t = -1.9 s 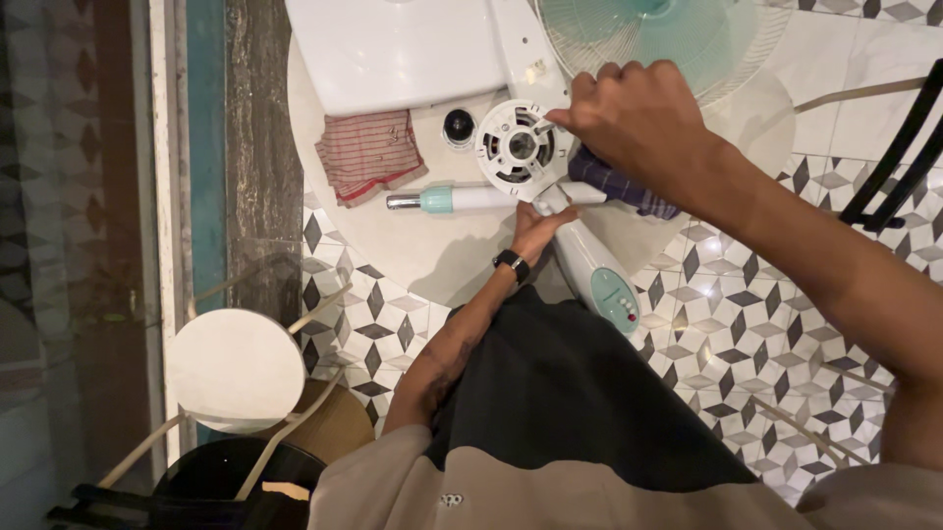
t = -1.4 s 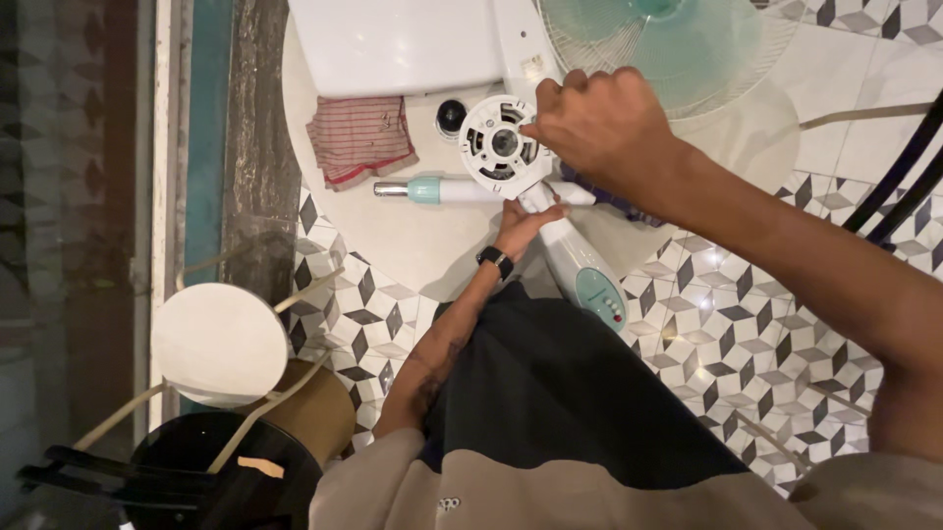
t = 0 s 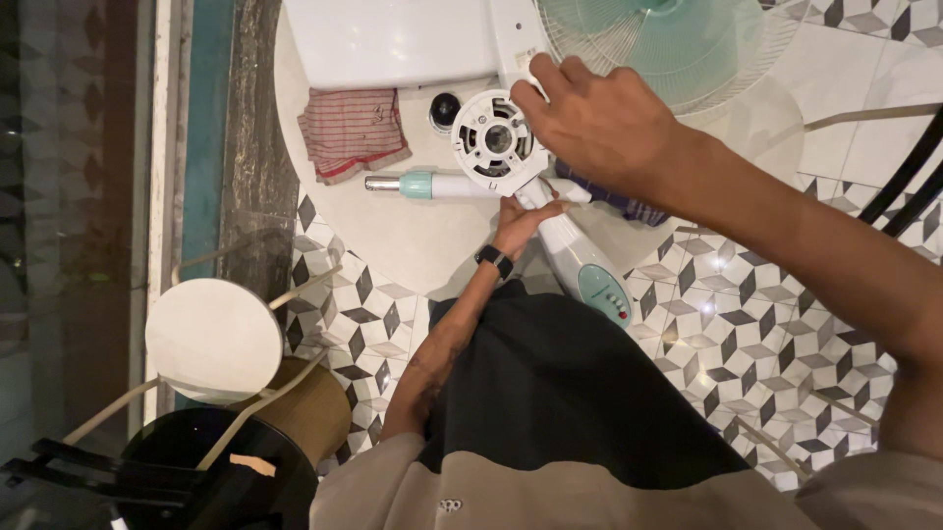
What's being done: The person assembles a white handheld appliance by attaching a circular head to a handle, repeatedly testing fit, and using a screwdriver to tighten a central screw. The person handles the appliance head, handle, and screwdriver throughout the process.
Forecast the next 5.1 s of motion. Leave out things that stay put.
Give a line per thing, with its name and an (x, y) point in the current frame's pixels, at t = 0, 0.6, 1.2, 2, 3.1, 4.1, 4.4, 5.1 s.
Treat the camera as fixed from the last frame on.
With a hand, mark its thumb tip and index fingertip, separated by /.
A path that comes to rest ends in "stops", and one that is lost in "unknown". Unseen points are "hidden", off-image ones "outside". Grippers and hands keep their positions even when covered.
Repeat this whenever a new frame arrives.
white fan motor head with control column: (528, 184) (531, 183) (529, 183) (531, 181) (531, 182) (533, 181) (534, 181) (548, 174)
green-handled screwdriver: (520, 121) (526, 120) (540, 121) (533, 116) (545, 117) (543, 108) (555, 104) (412, 144)
left hand: (564, 208)/(553, 193) (564, 205)/(544, 184) (564, 207)/(555, 192) (565, 205)/(549, 186) (567, 206)/(554, 189) (568, 205)/(554, 191) (568, 205)/(556, 192) (580, 194)/(543, 170)
right hand: (558, 115)/(550, 90) (567, 114)/(560, 95) (577, 109)/(562, 82) (542, 120)/(571, 93) (567, 118)/(572, 83) (557, 127)/(571, 82) (566, 121)/(587, 79) (388, 161)/(404, 154)

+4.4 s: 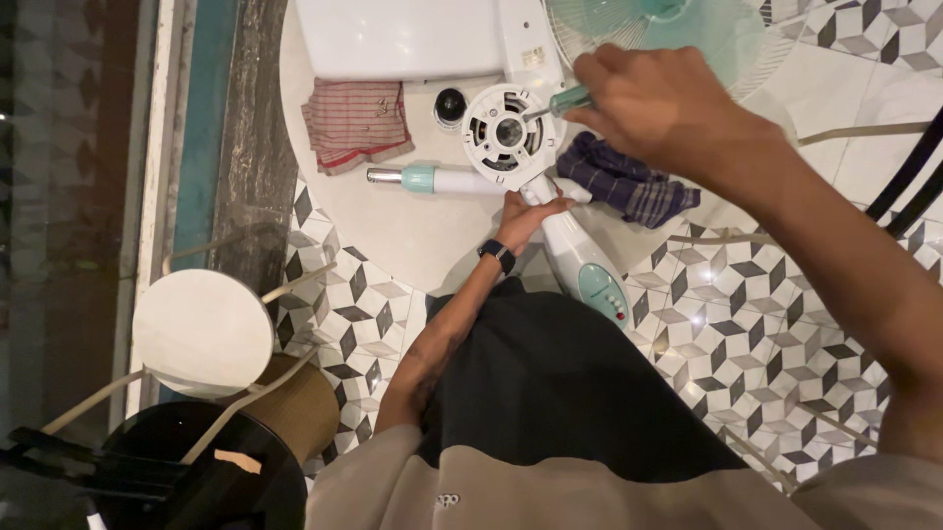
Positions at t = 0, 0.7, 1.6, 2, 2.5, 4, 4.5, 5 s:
white fan motor head with control column: (535, 180) (548, 173) (564, 168) (558, 171) (560, 185) stops
green-handled screwdriver: (564, 100) (418, 136) (392, 95) (387, 93) (426, 109) (532, 62) (619, 164) (588, 152)
left hand: (569, 204)/(556, 192) (579, 194)/(543, 170) (577, 203)/(554, 184) (581, 205)/(565, 190) (573, 214)/(555, 186) (585, 219)/(574, 197) (586, 215)/(574, 192) (586, 215)/(573, 187)
right hand: (575, 117)/(597, 77) (394, 153)/(410, 146) (394, 108)/(395, 90) (386, 101)/(388, 90) (398, 131)/(407, 122) (532, 93)/(548, 81) (602, 184)/(607, 146) (571, 170)/(577, 141)

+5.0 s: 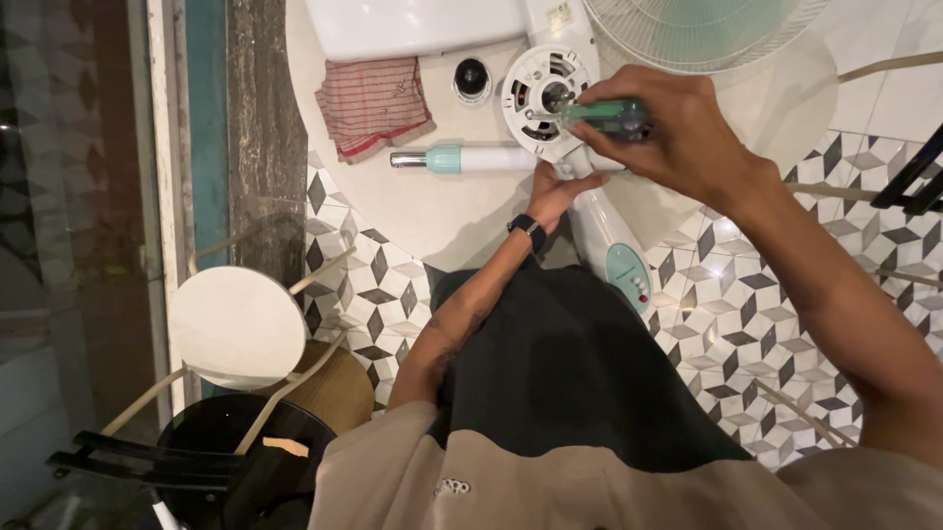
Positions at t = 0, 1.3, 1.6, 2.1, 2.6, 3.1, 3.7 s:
green-handled screwdriver: (598, 113) (585, 106) (581, 104) (557, 101) hidden hidden hidden
right hand: (580, 134)/(585, 102) (571, 130)/(574, 98) (566, 128)/(571, 94) (574, 117)/(579, 69) (569, 95)/(562, 70) (565, 98)/(553, 77) (571, 97)/(550, 71)

